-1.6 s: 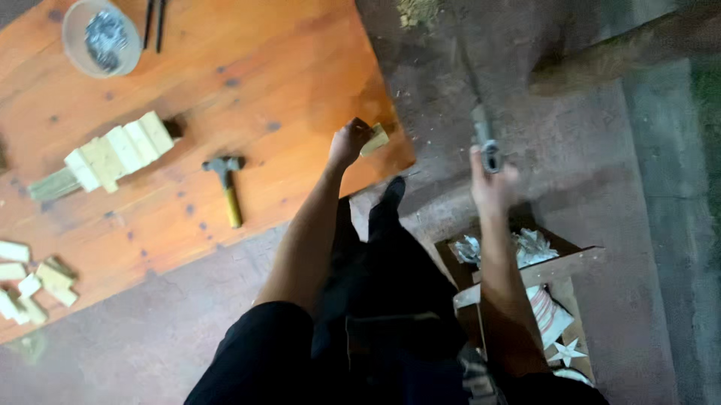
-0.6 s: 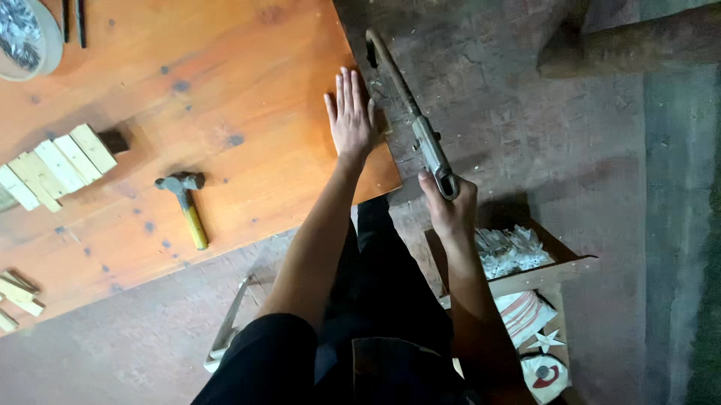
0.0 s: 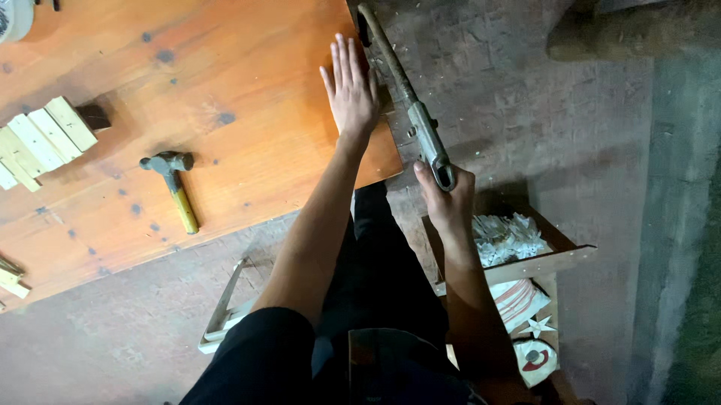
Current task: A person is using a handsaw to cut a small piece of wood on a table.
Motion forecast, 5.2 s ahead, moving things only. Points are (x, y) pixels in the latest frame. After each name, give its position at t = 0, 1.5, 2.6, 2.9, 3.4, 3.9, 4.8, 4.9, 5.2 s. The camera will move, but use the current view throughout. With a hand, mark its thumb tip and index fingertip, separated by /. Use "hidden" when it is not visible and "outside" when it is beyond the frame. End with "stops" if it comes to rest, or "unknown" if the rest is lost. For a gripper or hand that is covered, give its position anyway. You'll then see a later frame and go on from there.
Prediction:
hacksaw with grey handle: (416, 109) (403, 86) (400, 87) (381, 46) (399, 88) (384, 44) (415, 74) (417, 79) (409, 86)
left hand: (371, 68)/(350, 39) (371, 85)/(348, 44) (368, 78)/(351, 45) (370, 92)/(344, 48) (366, 89)/(346, 46) (378, 89)/(351, 46) (363, 83)/(344, 45) stops
right hand: (418, 166)/(430, 193) (403, 143)/(404, 158) (401, 143)/(404, 155) (383, 100)/(398, 118) (401, 147)/(409, 173) (384, 97)/(390, 114) (409, 134)/(422, 154) (414, 138)/(421, 156) (412, 147)/(420, 163)

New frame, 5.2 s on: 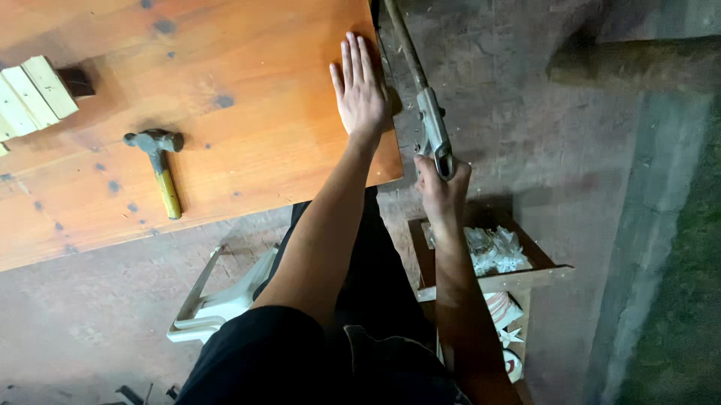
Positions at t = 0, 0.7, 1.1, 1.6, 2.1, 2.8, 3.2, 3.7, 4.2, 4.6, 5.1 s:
hacksaw with grey handle: (426, 96) (398, 51) (403, 48) (418, 68) (410, 87) (415, 90) (416, 85) (426, 102) (408, 77) (406, 62) (417, 89)
right hand: (421, 158)/(427, 176) (393, 108)/(404, 127) (398, 105)/(399, 122) (407, 128)/(417, 145) (402, 145)/(414, 165) (408, 150)/(416, 175) (410, 146)/(417, 172) (419, 168)/(420, 187) (399, 134)/(412, 157) (400, 123)/(405, 139) (410, 149)/(415, 172)

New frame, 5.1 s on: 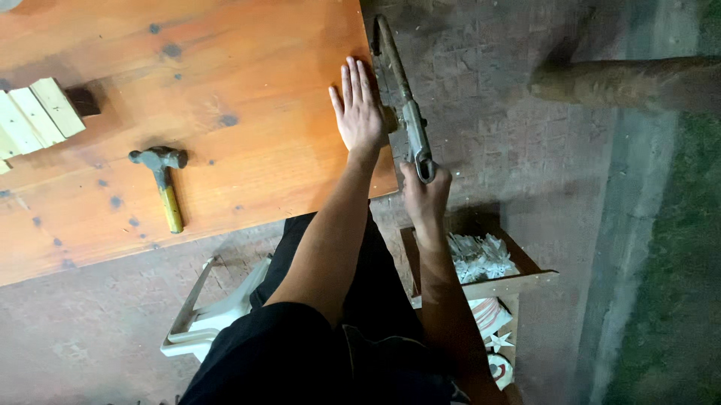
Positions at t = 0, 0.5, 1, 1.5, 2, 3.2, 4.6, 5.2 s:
hacksaw with grey handle: (410, 108) (413, 96) (408, 95) (401, 72) (403, 86) (411, 98) (409, 94) (393, 63)
right hand: (405, 163)/(410, 185) (409, 153)/(415, 172) (404, 154)/(412, 171) (397, 126)/(405, 141) (401, 139)/(415, 159) (408, 157)/(421, 179) (405, 153)/(409, 172) (389, 112)/(399, 113)

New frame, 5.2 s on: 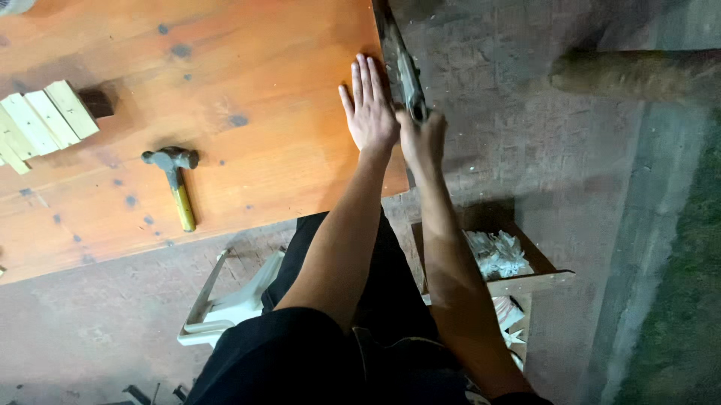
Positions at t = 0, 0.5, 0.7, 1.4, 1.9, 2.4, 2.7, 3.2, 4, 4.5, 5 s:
hacksaw with grey handle: (404, 61) (413, 92) (404, 54) (417, 101) (415, 79) (427, 113) (413, 74) (419, 91) (415, 65) (415, 98) (404, 62)
right hand: (400, 113)/(410, 114) (410, 152)/(419, 170) (400, 100)/(412, 114) (412, 163)/(424, 181) (407, 133)/(416, 153) (422, 176)/(427, 196) (405, 127)/(414, 141) (412, 148)/(420, 168) (410, 115)/(421, 128) (408, 152)/(415, 175) (399, 114)/(412, 127)

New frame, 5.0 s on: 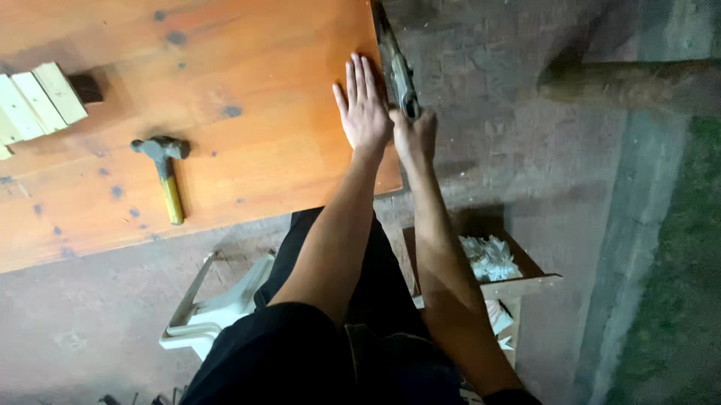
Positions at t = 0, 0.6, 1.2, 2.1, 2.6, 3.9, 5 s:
hacksaw with grey handle: (398, 60) (408, 78) (409, 76) (400, 83) (408, 99) (403, 80) (432, 87)
left hand: (377, 98)/(362, 58) (382, 94)/(364, 57) (379, 115)/(369, 120) (372, 73)/(356, 38) (374, 63)/(356, 36) (373, 77)/(356, 44) (383, 88)/(356, 39)
right hand: (392, 111)/(405, 124) (402, 133)/(408, 153) (401, 132)/(404, 151) (394, 141)/(405, 163) (400, 157)/(408, 181) (399, 136)/(413, 144) (418, 145)/(420, 165)

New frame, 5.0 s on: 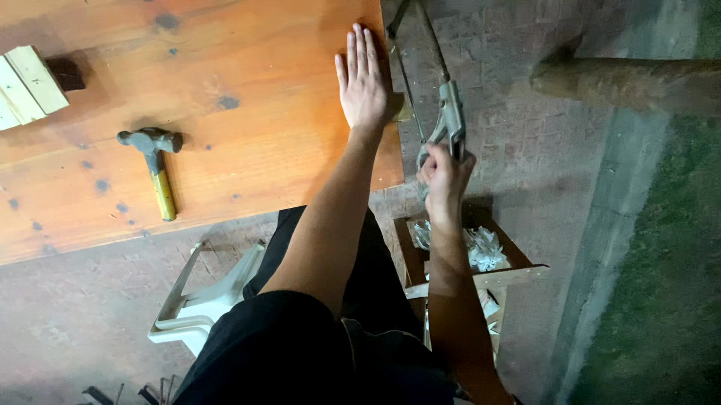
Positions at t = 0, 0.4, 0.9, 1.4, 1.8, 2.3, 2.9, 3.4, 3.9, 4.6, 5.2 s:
hacksaw with grey handle: (446, 88) (440, 97) (409, 49) (431, 106) (419, 72) (435, 99) (432, 114) (419, 64) (429, 102) (424, 77) (417, 72)
left hand: (390, 83)/(365, 31) (383, 83)/(362, 31) (372, 70)/(362, 31) (368, 75)/(359, 33) (372, 80)/(363, 35) (369, 73)/(361, 31) (385, 88)/(360, 31) (385, 90)/(363, 32) (383, 87)/(361, 31) (388, 90)/(362, 31) (389, 89)/(362, 31)
right hand: (429, 146)/(430, 166) (424, 159)/(434, 175) (400, 103)/(418, 118) (422, 167)/(424, 189) (407, 125)/(418, 143) (424, 158)/(427, 178) (422, 176)/(425, 192) (412, 121)/(419, 132) (422, 163)/(431, 170) (414, 132)/(417, 148) (409, 127)/(410, 145)

